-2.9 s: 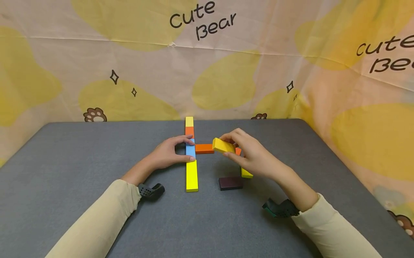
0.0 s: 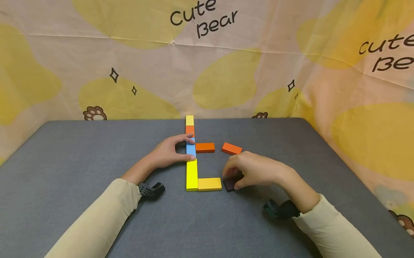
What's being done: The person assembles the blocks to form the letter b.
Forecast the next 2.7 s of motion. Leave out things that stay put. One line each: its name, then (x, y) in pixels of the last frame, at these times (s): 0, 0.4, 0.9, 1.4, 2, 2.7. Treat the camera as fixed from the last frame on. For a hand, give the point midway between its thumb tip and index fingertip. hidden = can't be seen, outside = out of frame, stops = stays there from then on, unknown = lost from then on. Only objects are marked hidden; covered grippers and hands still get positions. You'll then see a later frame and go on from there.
right hand: (228, 183) (243, 156) (233, 181) (245, 170) (243, 168) (242, 166)

